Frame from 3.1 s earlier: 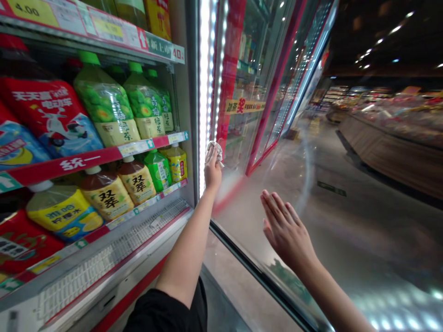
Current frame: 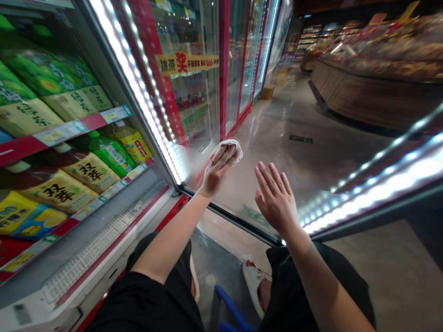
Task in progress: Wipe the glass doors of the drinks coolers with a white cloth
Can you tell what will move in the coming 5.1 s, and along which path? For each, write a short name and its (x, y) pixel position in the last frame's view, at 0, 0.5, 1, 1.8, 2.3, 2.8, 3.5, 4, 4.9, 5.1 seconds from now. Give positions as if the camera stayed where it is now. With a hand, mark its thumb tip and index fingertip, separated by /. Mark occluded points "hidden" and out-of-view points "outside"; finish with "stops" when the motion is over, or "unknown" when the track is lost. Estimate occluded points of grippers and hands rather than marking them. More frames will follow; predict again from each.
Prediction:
white cloth: (229, 153) (237, 155) (244, 158) (276, 165) (287, 173) (308, 189) (302, 181) (275, 175) (246, 172) (239, 168)
glass cooler door with LED strips: (260, 115) (262, 115) (267, 112) (274, 107) (278, 104) (276, 91) (274, 86) (275, 78) (274, 80) (277, 75)
left hand: (226, 164)/(237, 152) (234, 167)/(247, 156) (242, 171)/(256, 162) (268, 178)/(290, 169) (280, 185)/(304, 174) (306, 201)/(328, 196) (296, 196)/(317, 193) (272, 188)/(289, 180) (243, 182)/(256, 178) (238, 180)/(253, 176)
right hand: (259, 190)/(257, 170) (264, 192)/(266, 170) (280, 199)/(282, 177) (317, 211)/(326, 189) (330, 215)/(349, 195) (339, 220)/(377, 204) (333, 219)/(360, 203) (307, 210)/(320, 193) (268, 195)/(264, 175) (259, 183)/(252, 164)

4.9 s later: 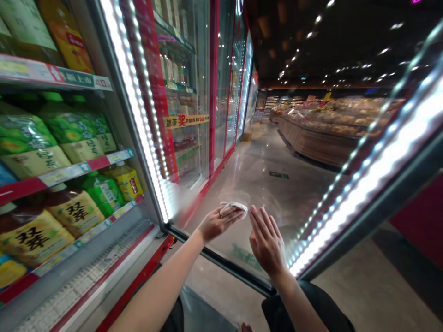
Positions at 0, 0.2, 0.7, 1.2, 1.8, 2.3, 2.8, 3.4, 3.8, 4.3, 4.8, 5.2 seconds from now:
white cloth: (235, 209) (228, 205) (213, 198) (205, 194) (198, 196) (193, 193) (192, 191) (180, 190) (176, 186) (170, 181) (164, 181) (164, 179)
glass cooler door with LED strips: (249, 143) (251, 141) (252, 144) (250, 147) (248, 150) (244, 154) (240, 156) (237, 157) (229, 159) (223, 161) (218, 161) (213, 159)
left hand: (233, 219)/(244, 214) (228, 217)/(241, 213) (211, 207)/(224, 201) (201, 206)/(210, 192) (197, 206)/(201, 190) (193, 202)/(193, 184) (192, 199)/(192, 183) (183, 197)/(179, 181) (179, 195)/(175, 178) (174, 190)/(170, 175) (167, 187)/(163, 173) (166, 186)/(163, 171)
right hand: (256, 231)/(250, 213) (247, 220)/(240, 203) (230, 210)/(222, 194) unknown

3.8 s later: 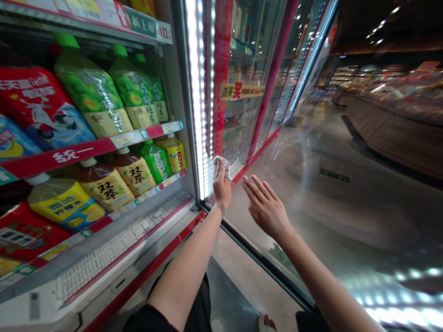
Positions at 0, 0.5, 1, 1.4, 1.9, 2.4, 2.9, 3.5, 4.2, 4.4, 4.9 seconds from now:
white cloth: (221, 167) (214, 161) (209, 159) (208, 157) (209, 168) (214, 178) (224, 180) (234, 182) (255, 195) (256, 192) (263, 198)
glass cooler door with LED strips: (311, 146) (301, 148) (290, 146) (285, 143) (284, 148) (287, 154) (289, 158) (295, 165) (312, 170) (314, 169) (326, 165)
left hand: (222, 177)/(222, 158) (217, 171)/(215, 154) (211, 166)/(209, 150) (210, 165)/(209, 149) (211, 174)/(208, 160) (216, 186)/(214, 167) (224, 190)/(222, 170) (235, 194)/(235, 174) (255, 206)/(260, 186) (255, 204)/(264, 186) (255, 209)/(273, 197)
right hand: (253, 201)/(242, 181) (247, 196)/(235, 176) (243, 193)/(228, 175) (237, 187)/(222, 169) (240, 195)/(225, 177) (252, 210)/(238, 194) (262, 220)/(250, 203) (271, 224)/(263, 205) (286, 233)/(272, 213) (297, 232)/(282, 214) (331, 263)/(319, 241)

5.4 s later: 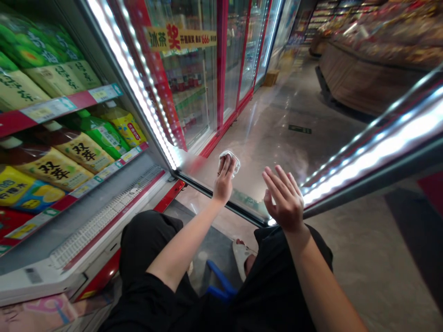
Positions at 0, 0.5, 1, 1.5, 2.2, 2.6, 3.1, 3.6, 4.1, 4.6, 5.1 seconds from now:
white cloth: (229, 163) (239, 170) (253, 172) (266, 176) (285, 192) (286, 188) (267, 188) (237, 173) (222, 166) (212, 158) (207, 159)
glass cooler door with LED strips: (249, 106) (254, 106) (254, 108) (255, 106) (258, 111) (257, 114) (254, 116) (253, 115) (250, 117) (241, 121) (235, 123)
left hand: (227, 172)/(233, 158) (236, 179)/(246, 166) (249, 182)/(262, 171) (260, 186)/(276, 178) (280, 200)/(296, 196) (282, 200)/(296, 196) (264, 197)/(279, 192) (235, 183)/(247, 172) (219, 178)/(224, 161) (213, 169)/(213, 151) (210, 170)/(207, 153)
right hand: (270, 189)/(262, 172) (286, 198)/(277, 183) (300, 197)/(299, 177) (310, 202)/(309, 184) (316, 213)/(318, 196) (315, 212)/(314, 194) (294, 203)/(289, 186) (277, 193)/(274, 174) (244, 179)/(233, 161) (230, 180)/(216, 165) (222, 175)/(205, 163)

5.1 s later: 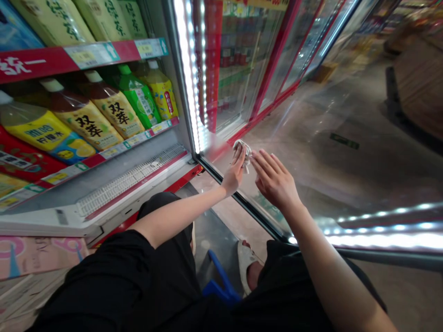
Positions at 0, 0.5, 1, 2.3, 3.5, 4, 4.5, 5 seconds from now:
white cloth: (242, 152) (230, 149) (222, 142) (201, 115) (206, 144) (211, 147) (221, 154) (230, 160)
glass cooler door with LED strips: (305, 115) (289, 116) (277, 109) (269, 101) (261, 117) (265, 120) (267, 124) (277, 126)
left hand: (240, 165)/(244, 145) (231, 156)/(229, 138) (222, 149)/(221, 131) (202, 123)/(202, 104) (210, 150)/(207, 136) (212, 153)/(212, 137) (222, 160)/(221, 143) (230, 170)/(229, 151)
right hand: (258, 175)/(247, 156) (247, 173)/(235, 155) (238, 160)/(222, 141) (229, 153)/(213, 135) (225, 160)/(212, 143) (232, 163)/(219, 143) (242, 174)/(228, 156) (259, 191)/(246, 173)

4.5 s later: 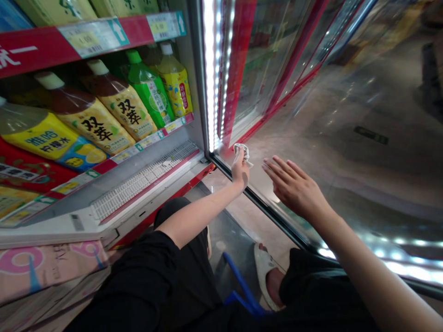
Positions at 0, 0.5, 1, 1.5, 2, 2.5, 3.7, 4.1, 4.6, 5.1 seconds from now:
white cloth: (242, 154) (252, 162) (259, 166) (274, 175) (284, 185) (301, 194) (378, 227) (367, 222) (364, 212) (359, 214)
glass cooler door with LED strips: (318, 125) (337, 128) (366, 132) (388, 134) (414, 136) (428, 141) (420, 122) (417, 117) (430, 108) (396, 106)
left hand: (243, 161)/(242, 142) (252, 173)/(251, 151) (259, 179)/(258, 155) (277, 188)/(274, 161) (284, 199)/(283, 171) (293, 208)/(307, 185) (354, 233)/(399, 248) (349, 228)/(390, 238) (346, 219)/(386, 228) (344, 219)/(373, 227)
right hand: (275, 182)/(262, 164) (299, 206)/(289, 188) (322, 212)/(319, 190) (351, 229)/(353, 206) (376, 250)/(382, 226) (400, 258)/(432, 242) outside outside outside outside/(431, 204)

